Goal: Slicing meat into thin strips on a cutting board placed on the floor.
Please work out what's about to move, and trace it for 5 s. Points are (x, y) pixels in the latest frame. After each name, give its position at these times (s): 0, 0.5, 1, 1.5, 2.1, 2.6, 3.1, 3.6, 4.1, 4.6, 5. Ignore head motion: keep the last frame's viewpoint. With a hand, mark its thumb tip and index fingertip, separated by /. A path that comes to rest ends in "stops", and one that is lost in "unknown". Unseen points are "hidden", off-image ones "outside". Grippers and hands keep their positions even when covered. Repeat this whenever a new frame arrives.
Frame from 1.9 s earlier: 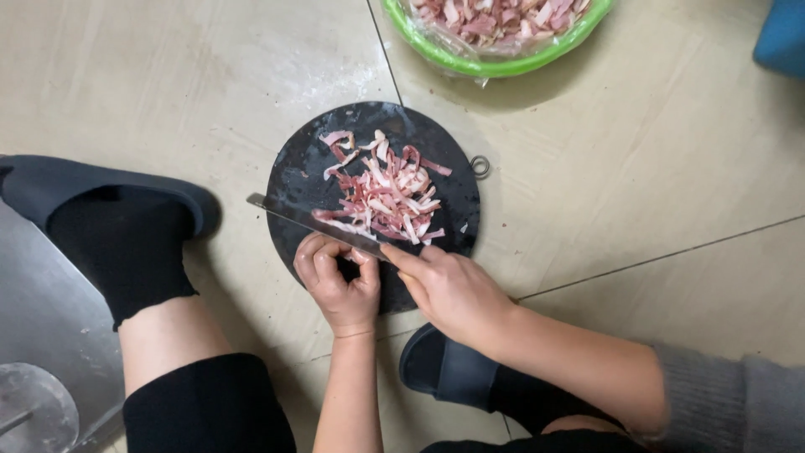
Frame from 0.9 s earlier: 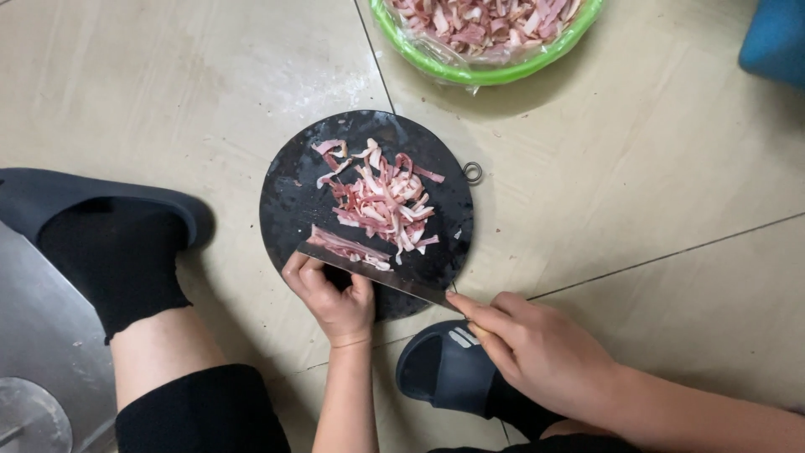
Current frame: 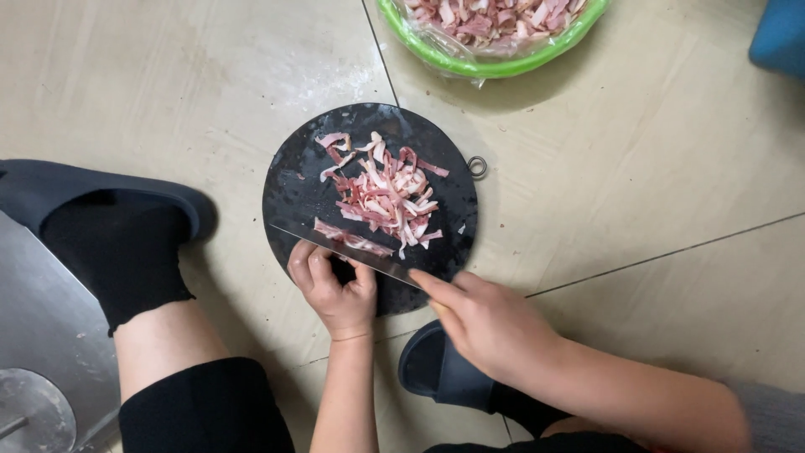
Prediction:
cleaver with wooden handle: (384, 268) (422, 279) (422, 280) (408, 274) (418, 277) (412, 286) (413, 283) (365, 265) (376, 267) (356, 254) (416, 278)
right hand: (441, 309)/(418, 275) (486, 320)/(458, 289) (485, 324)/(456, 291) (465, 317)/(441, 285) (473, 317)/(446, 286) (481, 333)/(450, 298) (479, 328)/(449, 295) (426, 305)/(401, 274) (433, 309)/(408, 275) (407, 285)/(386, 261) (474, 320)/(446, 286)

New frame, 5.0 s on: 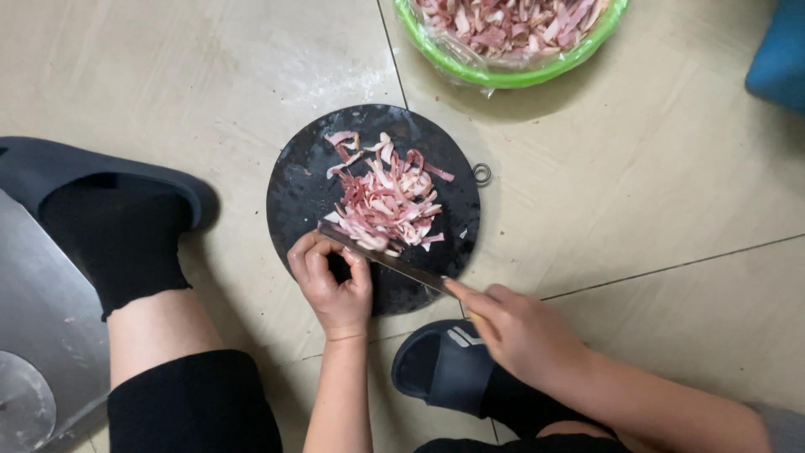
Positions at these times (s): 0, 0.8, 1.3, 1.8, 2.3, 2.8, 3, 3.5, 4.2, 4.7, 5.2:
cleaver with wooden handle: (420, 276) (420, 279) (422, 281) (356, 249) (375, 257) (370, 252) (360, 248) (424, 262) (425, 284) (417, 281) (393, 271)
left hand: (350, 254)/(339, 248) (337, 249)/(325, 237) (340, 243)/(343, 249) (339, 246)/(343, 249) (337, 242)/(345, 249) (342, 246)/(345, 248) (341, 246)/(341, 244) (333, 243)/(330, 236) (346, 249)/(347, 249) (345, 251)/(346, 250) (343, 252)/(345, 256)
right hand: (476, 319)/(449, 284) (487, 328)/(456, 290) (483, 331)/(456, 292) (405, 290)/(387, 256) (426, 298)/(405, 266) (417, 289)/(396, 263) (408, 282)/(385, 257) (483, 314)/(455, 275) (495, 333)/(462, 295) (481, 326)/(450, 290) (451, 314)/(426, 281)

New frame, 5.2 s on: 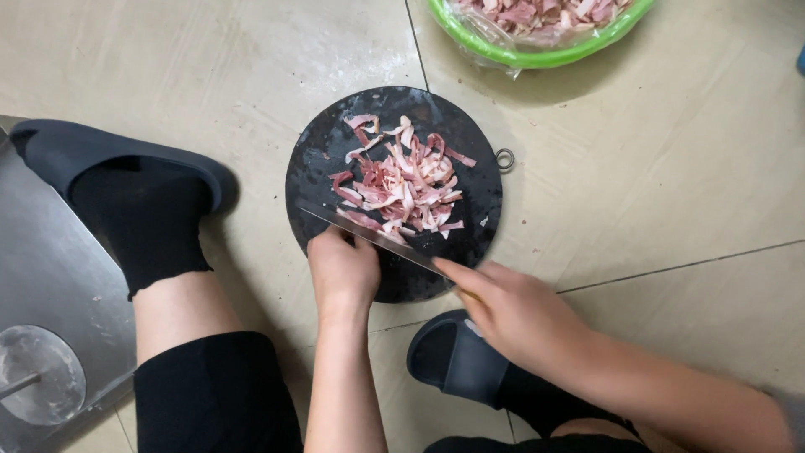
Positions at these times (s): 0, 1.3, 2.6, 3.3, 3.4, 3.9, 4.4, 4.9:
cleaver with wooden handle: (407, 254) (437, 250) (416, 263) (426, 265) (404, 253) (432, 258) (435, 276) (372, 243)
right hand: (466, 299)/(441, 266) (491, 290)/(463, 257) (478, 313)/(449, 273) (482, 313)/(456, 276) (452, 297)/(430, 263) (487, 302)/(458, 266) (504, 329)/(471, 289) (426, 290)/(403, 253)

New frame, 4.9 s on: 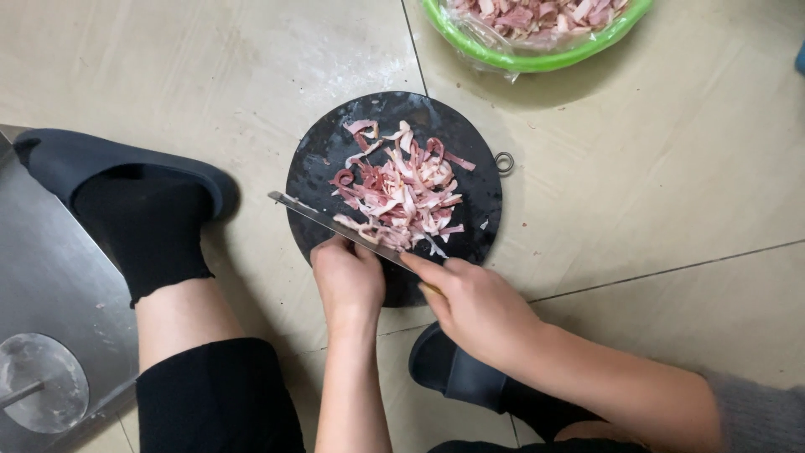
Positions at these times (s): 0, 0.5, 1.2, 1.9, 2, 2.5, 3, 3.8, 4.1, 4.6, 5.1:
cleaver with wooden handle: (376, 248) (400, 260) (445, 254) (439, 281) (439, 281) (389, 257) (421, 276) (386, 246) (438, 273) (429, 277) (406, 267)
left hand: (357, 245)/(362, 246) (360, 248)/(365, 249) (358, 245)/(361, 234) (358, 246)/(363, 248) (358, 250)/(363, 244) (355, 242)/(356, 236) (355, 241)/(353, 233) (367, 246)/(362, 239) (355, 241)/(359, 240) (356, 236)/(361, 250) (358, 240)/(360, 237)
right hand: (430, 294)/(407, 257) (454, 305)/(430, 270) (514, 310)/(486, 271) (506, 333)/(474, 293) (505, 334)/(473, 291) (441, 305)/(417, 267) (472, 324)/(450, 285) (433, 282)/(412, 256) (494, 317)/(466, 281) (496, 327)/(465, 287) (462, 319)/(439, 279)

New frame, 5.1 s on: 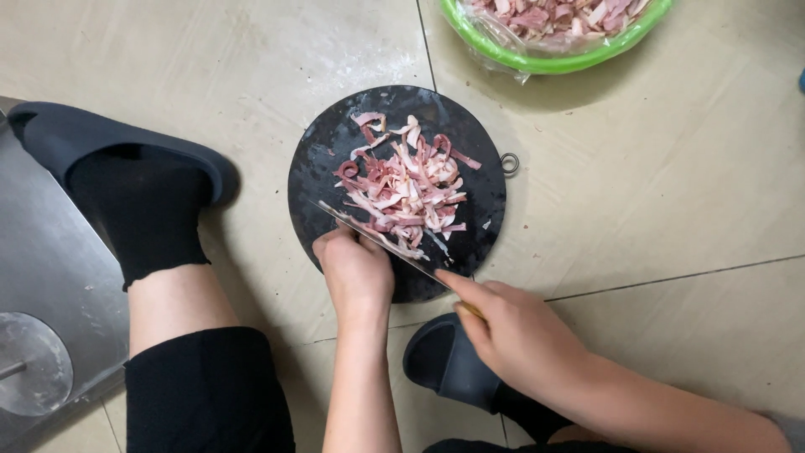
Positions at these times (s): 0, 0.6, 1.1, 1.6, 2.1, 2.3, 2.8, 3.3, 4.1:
cleaver with wooden handle: (413, 263) (420, 271) (412, 264) (417, 262) (431, 271) (447, 281) (425, 262) (451, 269) (448, 277)
left hand: (363, 234)/(364, 232) (358, 234)/(359, 233) (363, 241)/(363, 231) (363, 238)/(355, 227) (363, 242)/(358, 227) (362, 243)/(364, 233) (363, 235)/(353, 227) (366, 238)/(344, 227) (359, 238)/(353, 229)
right hand: (466, 318)/(445, 277) (468, 324)/(446, 284) (457, 315)/(437, 276) (466, 313)/(444, 275) (488, 323)/(462, 284) (508, 334)/(478, 293) (481, 319)/(459, 280) (503, 324)/(479, 288) (508, 327)/(479, 287)

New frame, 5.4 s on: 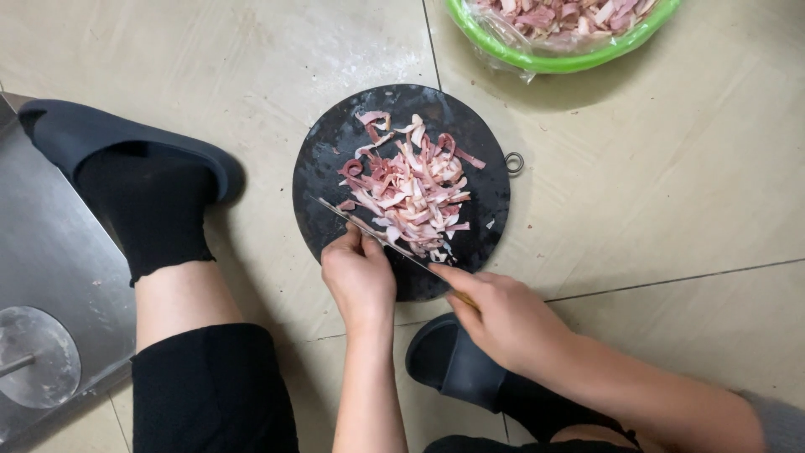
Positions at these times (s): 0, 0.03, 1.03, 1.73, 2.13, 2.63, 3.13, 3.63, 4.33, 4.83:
cleaver with wooden handle: (410, 257) (404, 254) (432, 251) (448, 278) (430, 270) (385, 242) (439, 260) (452, 241) (570, 227) (500, 218)
slab of pink meat: (369, 232) (368, 231) (371, 234) (369, 231) (367, 232) (364, 229) (352, 226) hidden hidden hidden
pile of meat strips: (411, 186) (411, 186) (411, 186) (411, 186) (411, 186) (411, 186) (411, 186) (411, 186) (411, 186) (411, 214)
left hand: (364, 241)/(367, 236) (365, 242)/(368, 237) (364, 238)/(358, 235) (365, 237)/(358, 237) (362, 243)/(357, 240) (366, 240)/(362, 232) (360, 241)/(350, 235) (476, 283)/(466, 236) (452, 266)/(382, 210) (434, 267)/(347, 239)
right hand: (457, 304)/(434, 268) (451, 301)/(429, 266) (475, 307)/(455, 270) (504, 330)/(480, 291) (485, 322)/(459, 286) (430, 281)/(411, 256) (486, 312)/(465, 274) (502, 301)/(499, 250) (622, 301)/(608, 258) (551, 264)/(533, 229)

